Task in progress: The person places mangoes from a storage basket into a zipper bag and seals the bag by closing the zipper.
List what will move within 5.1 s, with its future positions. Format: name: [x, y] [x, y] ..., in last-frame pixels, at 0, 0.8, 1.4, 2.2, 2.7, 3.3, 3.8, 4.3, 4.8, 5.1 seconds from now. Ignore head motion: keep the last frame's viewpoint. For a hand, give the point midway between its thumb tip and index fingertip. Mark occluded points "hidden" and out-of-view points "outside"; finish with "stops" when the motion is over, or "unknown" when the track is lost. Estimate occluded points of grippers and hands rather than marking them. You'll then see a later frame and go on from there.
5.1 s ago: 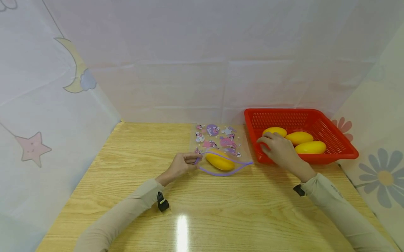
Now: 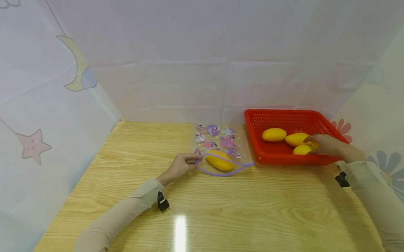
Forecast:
large yellow mango: [306, 148] [303, 149] [303, 149] [301, 149] [300, 149] [295, 148] stops

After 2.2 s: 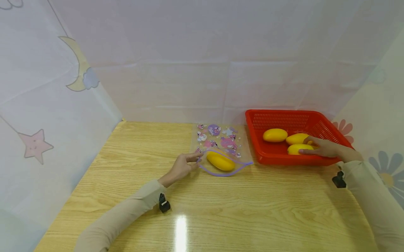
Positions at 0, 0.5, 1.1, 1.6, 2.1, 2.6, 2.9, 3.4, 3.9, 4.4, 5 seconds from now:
large yellow mango: [302, 150] [301, 149] [296, 148] [295, 148] [295, 147] [295, 147] [294, 147] [293, 147] [293, 147] [292, 146] [292, 143]

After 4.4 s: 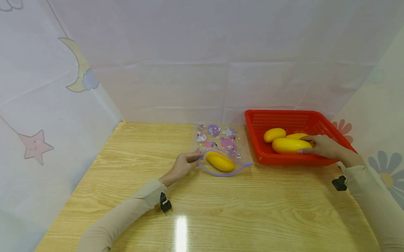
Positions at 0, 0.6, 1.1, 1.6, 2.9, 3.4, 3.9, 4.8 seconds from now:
large yellow mango: [292, 146] [291, 143] [289, 141] [287, 140] [280, 137] [277, 136] [274, 137] [265, 142]
right hand: [305, 146] [305, 143] [301, 142] [299, 141] [293, 138] [290, 138] [287, 140] [277, 146]

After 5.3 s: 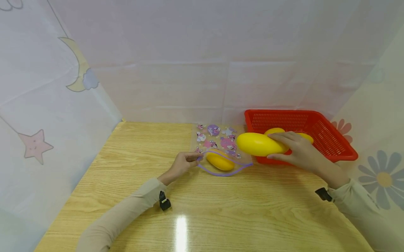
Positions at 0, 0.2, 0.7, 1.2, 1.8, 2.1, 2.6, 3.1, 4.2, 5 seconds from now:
large yellow mango: [262, 145] [260, 146] [255, 151] [252, 155] [248, 161] [246, 164] [242, 168] [238, 171] [234, 171] [228, 171]
right hand: [275, 150] [274, 151] [269, 156] [264, 159] [259, 164] [257, 167] [254, 171] [248, 173] [242, 174] [236, 175]

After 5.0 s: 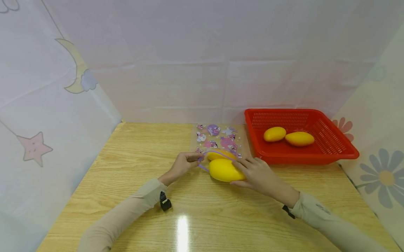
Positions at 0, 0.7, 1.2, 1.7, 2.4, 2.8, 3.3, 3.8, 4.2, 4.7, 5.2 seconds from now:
large yellow mango: [229, 171] [223, 169] [220, 169] [220, 169] [219, 166] [219, 165] [219, 163] stops
orange-yellow mango: [221, 157] [222, 155] [222, 154] [223, 154] [223, 152] [223, 151] [224, 150] stops
right hand: [237, 175] [231, 174] [228, 173] [229, 174] [228, 172] [229, 173] [229, 170] [230, 171] [228, 168] [227, 168] [228, 165]

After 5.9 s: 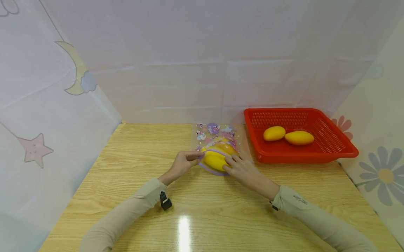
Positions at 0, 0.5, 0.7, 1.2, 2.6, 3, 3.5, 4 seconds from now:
right hand: [232, 168] [234, 169] [234, 169] [234, 169] [238, 166] [240, 164] [243, 158] [248, 154]

